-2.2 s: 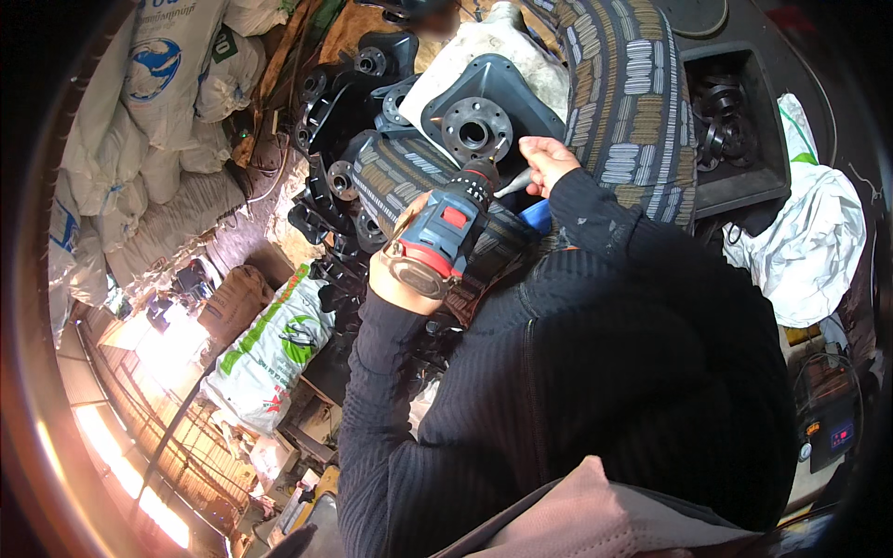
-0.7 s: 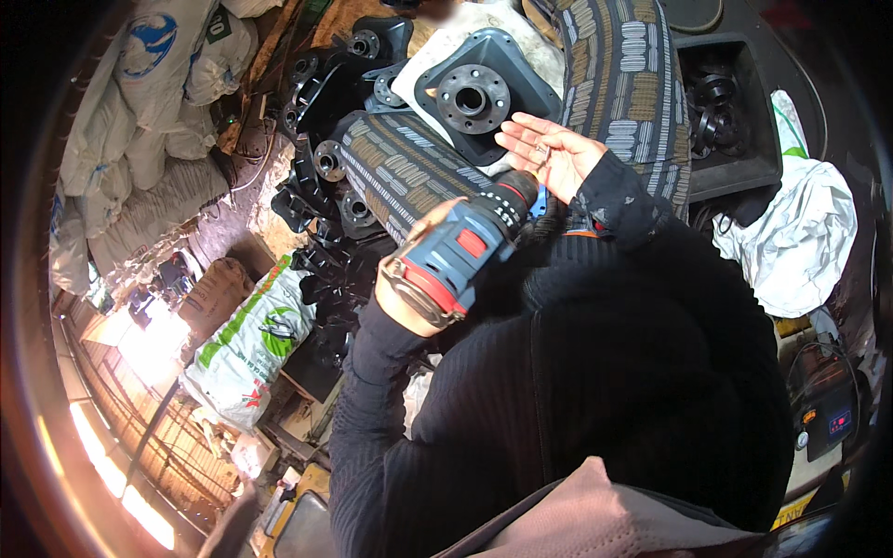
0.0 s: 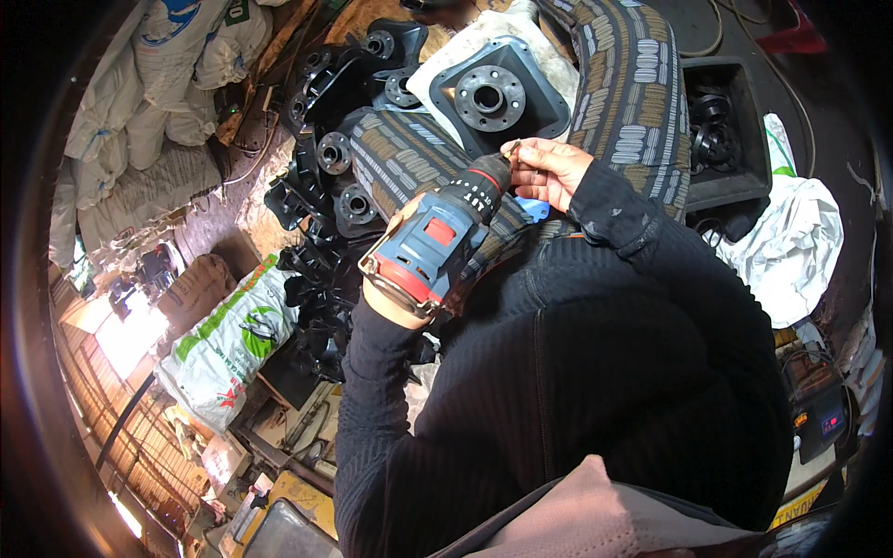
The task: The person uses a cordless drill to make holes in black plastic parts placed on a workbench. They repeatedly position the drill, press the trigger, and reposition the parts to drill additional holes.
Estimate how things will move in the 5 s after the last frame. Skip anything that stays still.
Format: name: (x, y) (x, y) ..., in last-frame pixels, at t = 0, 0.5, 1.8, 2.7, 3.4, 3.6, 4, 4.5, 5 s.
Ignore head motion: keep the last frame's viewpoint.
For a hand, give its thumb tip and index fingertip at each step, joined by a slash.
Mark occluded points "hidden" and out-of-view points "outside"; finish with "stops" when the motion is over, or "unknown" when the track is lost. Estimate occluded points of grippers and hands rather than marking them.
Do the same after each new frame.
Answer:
blue and red cordless drill: (435, 240) (435, 246) (436, 223) (494, 252) (445, 246) stops
black plastic horn with round flange: (495, 95) (495, 95) (493, 96) (472, 77) (300, 218) (304, 196) (302, 204) hidden hidden
left hand: (459, 255)/(469, 228) (445, 249)/(450, 224) (424, 179)/(435, 170) (464, 277)/(448, 224) (301, 214)/(315, 216) (319, 192)/(331, 194) (312, 219)/(311, 212) (324, 175)/(309, 162) (326, 177)/(314, 165)
right hand: (523, 143)/(505, 146) (504, 137)/(494, 141) (506, 114)/(516, 118) (517, 66)/(515, 63) (753, 87)/(744, 85) (745, 197)/(747, 205) (657, 226)/(662, 213) (653, 226)/(661, 217) (668, 221)/(673, 215)

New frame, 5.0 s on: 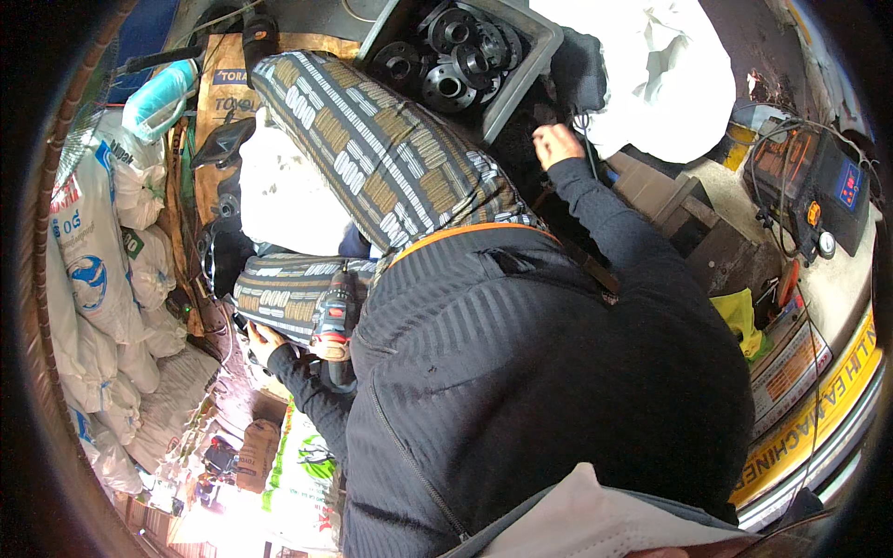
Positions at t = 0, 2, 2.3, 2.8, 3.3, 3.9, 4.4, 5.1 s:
handful of silver screws: hidden (537, 149) (533, 149) (539, 147) (488, 113) (288, 228) (284, 207) hidden
left hand: (256, 325)/(246, 321) (256, 313)/(246, 307) (258, 315)/(248, 311) (260, 314)/(248, 313) (315, 259)/(295, 230) (282, 265)/(264, 255) (279, 234)/(265, 228) (430, 390)/(429, 392)
right hand: (535, 147)/(536, 137) (522, 150)/(521, 138) (522, 136)/(517, 141) (529, 135)/(518, 141) (495, 82)/(511, 95) (283, 190)/(281, 209) (282, 182)/(268, 205) (272, 170)/(269, 181)

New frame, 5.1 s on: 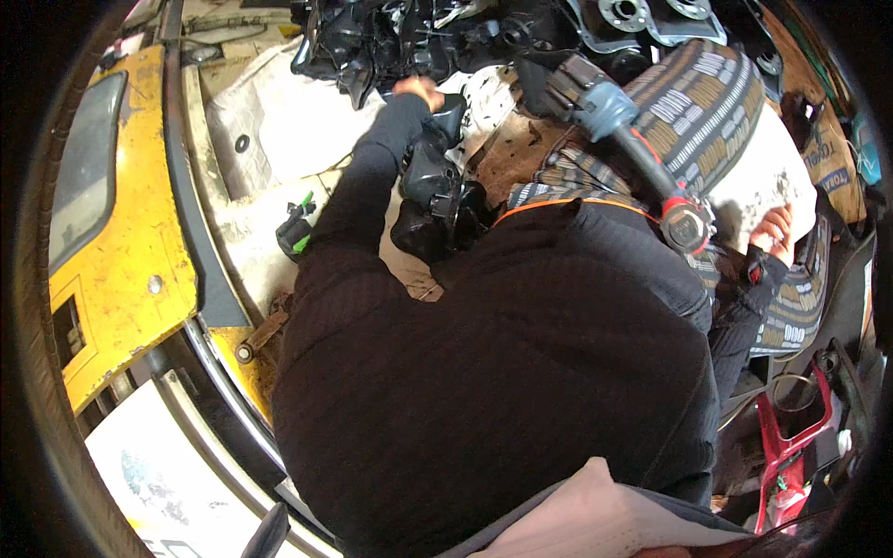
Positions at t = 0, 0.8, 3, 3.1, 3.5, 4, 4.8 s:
blue and red cordless drill: (635, 146) (635, 146) (677, 195) (678, 197) (748, 155) (744, 174) (729, 166)
black square plastic horn: (440, 123) outside (746, 174) (746, 175) (760, 183) stops
round black flange with holes: hidden hidden (769, 199) (769, 200) (787, 213) stops
handful of silver screws: hidden hidden hidden hidden (755, 239) (754, 239) (733, 232)
left hand: (443, 100)/(434, 92) outside (653, 191)/(703, 178) (654, 190)/(703, 177) (711, 168)/(773, 155) (708, 188)/(752, 186) (703, 173)/(739, 182)
right hand: (791, 220)/(789, 208) (812, 308)/(815, 289) (753, 213)/(752, 208) (754, 214)/(752, 208) (774, 232)/(774, 204) (775, 234)/(772, 198) (758, 209)/(747, 190)

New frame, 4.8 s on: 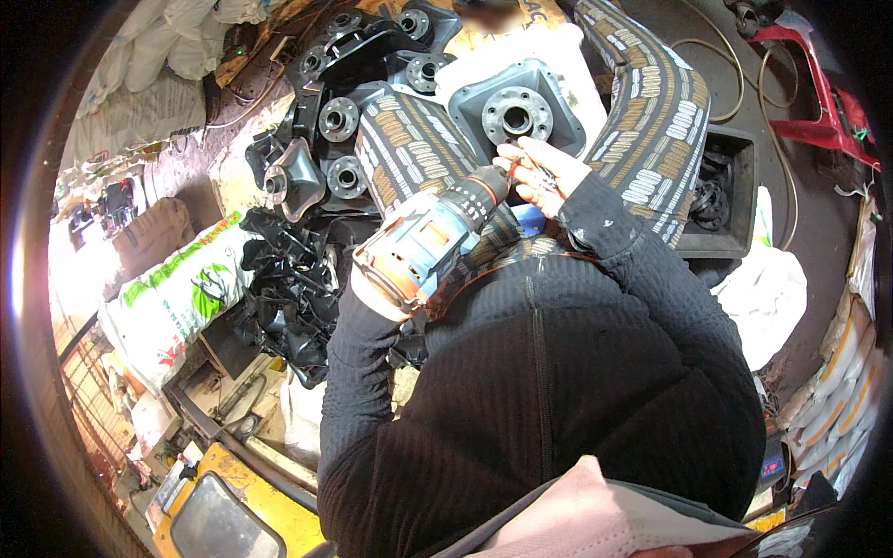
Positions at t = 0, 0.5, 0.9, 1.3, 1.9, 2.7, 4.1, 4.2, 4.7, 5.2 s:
blue and red cordless drill: (428, 240) (432, 247) (396, 186) (406, 162) (394, 147) (412, 153) (452, 215) (447, 209) (440, 208) (425, 210)
handful of silver screws: (543, 180) (539, 182) hidden hidden hidden hidden (561, 161) (560, 161) (561, 170) (556, 179)
left hand: (439, 258)/(450, 223) (447, 261)/(441, 204) (415, 206)/(410, 174) (411, 195)/(420, 163) (404, 186)/(400, 142) (412, 187)/(405, 161) (473, 246)/(486, 214) (471, 239)/(485, 207) (460, 242)/(467, 205) (442, 246)/(454, 211)
right hand: (522, 141)/(503, 147) (520, 139)/(504, 146) (546, 126)/(539, 126) (524, 126)/(527, 132) (506, 117)/(511, 126) (519, 129)/(529, 138) (564, 135)/(539, 125) (562, 137)/(534, 124) (555, 149)/(524, 133) (534, 158)/(522, 151)

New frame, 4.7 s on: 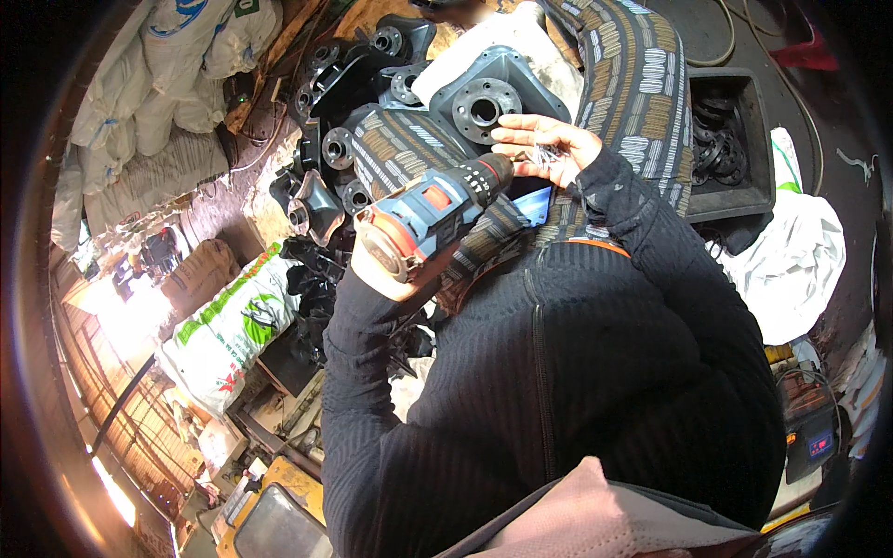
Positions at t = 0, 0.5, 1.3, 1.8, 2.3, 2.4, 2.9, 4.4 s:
blue and red cordless drill: (426, 216) (413, 220) (408, 196) (422, 197) (422, 193) (421, 191) (428, 194) (427, 196)
left hand: (446, 245)/(443, 210) (432, 251)/(433, 218) (414, 226)/(417, 203) (413, 239)/(400, 200) (404, 231)/(397, 206) (401, 224)/(396, 199) (416, 222)/(410, 190) (443, 229)/(432, 197)
right hand: (532, 134)/(502, 125) (518, 146)/(508, 142) (529, 108)/(526, 113) (515, 116)/(513, 120) (515, 112)/(512, 115) (516, 113)/(513, 117) (514, 111)/(510, 114) (541, 110)/(520, 112)

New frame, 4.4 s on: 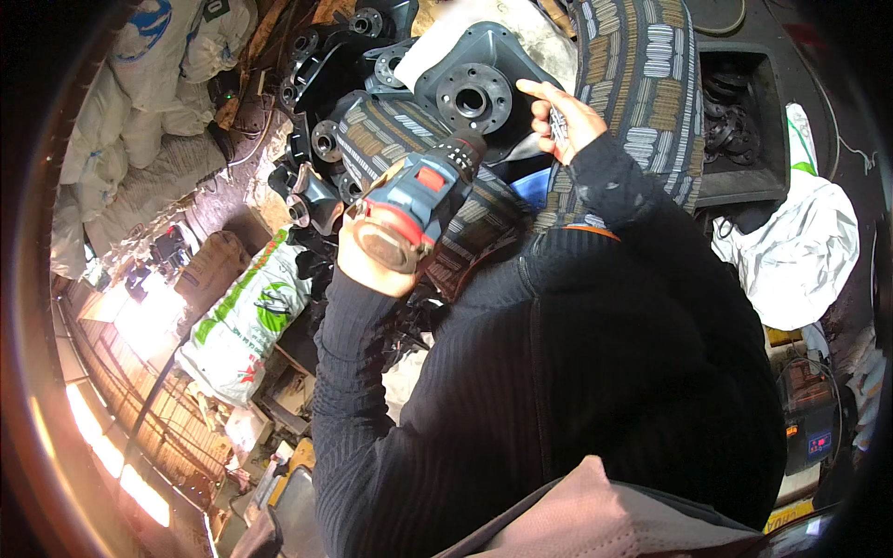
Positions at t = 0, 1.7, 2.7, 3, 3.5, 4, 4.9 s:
blue and red cordless drill: (416, 199) (482, 242) (444, 179) (452, 180) (451, 153) (460, 217) (416, 217)
handful of silver screws: (558, 126) (540, 140) hidden hidden hidden (547, 125) (549, 144)
left hand: (435, 233)/(421, 199) (481, 259)/(459, 195) (442, 205)/(441, 162) (459, 188)/(461, 154) (458, 186)/(446, 152) (486, 247)/(477, 206) (433, 252)/(430, 214)
right hand: (536, 90)/(513, 93) (519, 119)/(514, 107) (510, 93)/(505, 105) (508, 97)/(506, 111) (505, 88)/(506, 101) (549, 94)/(507, 90) (518, 126)/(505, 118)

